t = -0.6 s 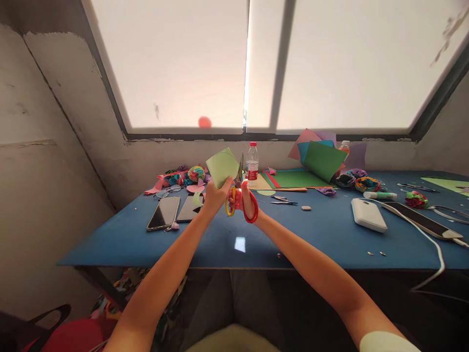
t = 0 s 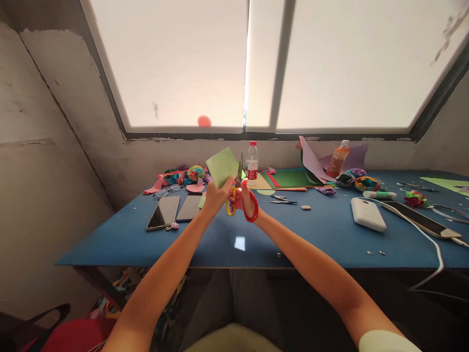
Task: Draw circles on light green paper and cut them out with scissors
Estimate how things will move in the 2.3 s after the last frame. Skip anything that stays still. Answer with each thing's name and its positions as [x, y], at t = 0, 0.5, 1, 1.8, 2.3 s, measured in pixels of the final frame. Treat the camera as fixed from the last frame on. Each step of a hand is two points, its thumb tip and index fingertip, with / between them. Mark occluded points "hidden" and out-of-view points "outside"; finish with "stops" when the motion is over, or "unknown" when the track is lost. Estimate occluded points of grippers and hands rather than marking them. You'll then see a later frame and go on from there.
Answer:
left hand: [234, 178]/[231, 187] [233, 178]/[231, 187] [233, 178]/[230, 188] [223, 176]/[222, 179] unknown

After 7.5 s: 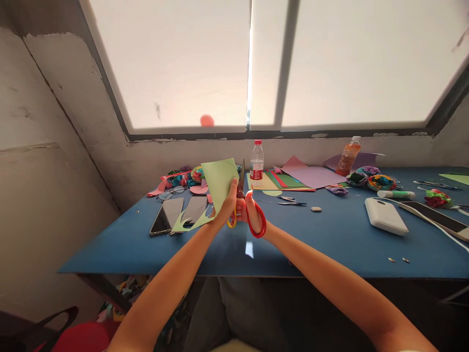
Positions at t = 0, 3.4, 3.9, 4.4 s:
right hand: [253, 189]/[231, 212] [245, 192]/[235, 211] [243, 196]/[229, 211] [249, 186]/[241, 211]

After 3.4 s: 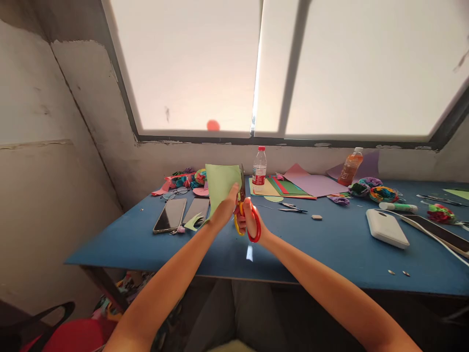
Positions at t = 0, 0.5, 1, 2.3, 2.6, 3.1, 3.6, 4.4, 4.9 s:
red and yellow handled scissors: [245, 200] [239, 199] [248, 198] [260, 168] [260, 181] [264, 183] stops
light green paper sheet: hidden [214, 180] [214, 179] [234, 174] [236, 180] [237, 186] stops
right hand: [247, 195]/[237, 213] [245, 198]/[231, 213] [251, 190]/[242, 213] [260, 164]/[251, 176] [262, 177]/[252, 190] [262, 187]/[253, 190] [262, 187]/[253, 191] [262, 193]/[253, 192] [261, 193]/[252, 192]

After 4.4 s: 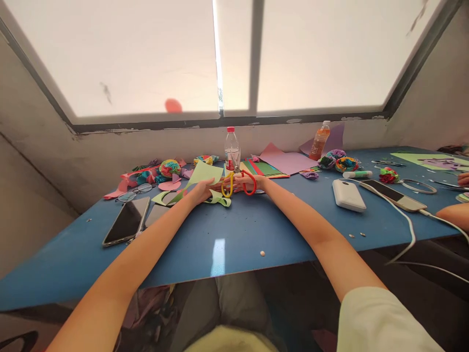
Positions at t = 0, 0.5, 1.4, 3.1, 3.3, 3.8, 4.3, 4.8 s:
red and yellow handled scissors: [236, 173] [236, 174] [235, 175] [235, 174] [236, 174] [233, 178] [228, 181] [220, 189]
light green paper sheet: [205, 175] [204, 175] [205, 175] [205, 176] [204, 176] [194, 172] [173, 159] [184, 161]
left hand: [216, 179]/[226, 179] [216, 179]/[226, 179] [216, 179]/[226, 179] [216, 180]/[226, 179] [216, 180]/[227, 180] [206, 176]/[208, 178] [191, 164]/[193, 171] [202, 167]/[205, 178]
right hand: [233, 181]/[224, 181] [233, 181]/[224, 181] [233, 181]/[225, 183] [233, 180]/[226, 184] [232, 181]/[225, 184] [223, 181]/[224, 185] [231, 165]/[216, 193] [219, 175]/[211, 201]

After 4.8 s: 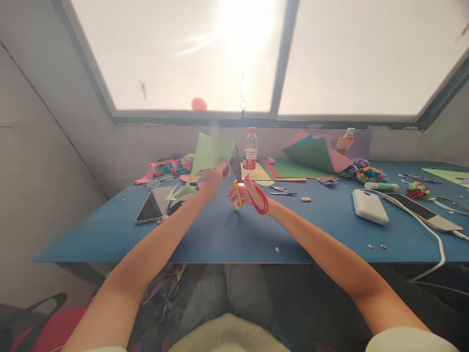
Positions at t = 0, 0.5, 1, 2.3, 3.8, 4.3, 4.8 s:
red and yellow handled scissors: [242, 183] [243, 182] [245, 182] [250, 181] [259, 169] [259, 180] [255, 170]
light green paper sheet: [211, 154] [217, 161] hidden [230, 167] [208, 154] [212, 157] [217, 161]
left hand: [227, 162]/[228, 171] [235, 169]/[234, 179] unknown
right hand: [243, 170]/[232, 193] [252, 170]/[227, 190] [255, 168]/[234, 194] [257, 165]/[240, 191] [249, 167]/[254, 180] [257, 183]/[262, 178] [246, 173]/[251, 180]

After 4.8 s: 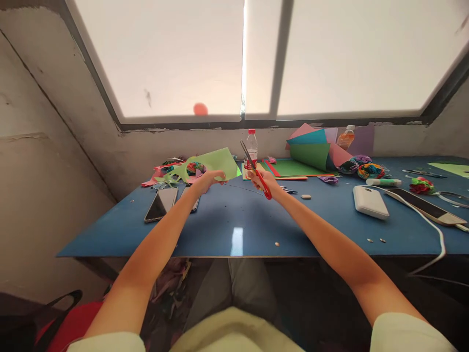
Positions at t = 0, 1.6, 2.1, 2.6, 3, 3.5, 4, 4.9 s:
red and yellow handled scissors: [254, 171] [240, 185] stops
left hand: [226, 179]/[224, 180] [236, 169]/[232, 186] [236, 169]/[232, 185] unknown
right hand: [245, 174]/[251, 181] [248, 177]/[230, 194] [248, 177]/[231, 194] [249, 176]/[233, 193] [247, 176]/[233, 195] [246, 176]/[236, 198] [239, 179]/[237, 198] [250, 176]/[231, 199]

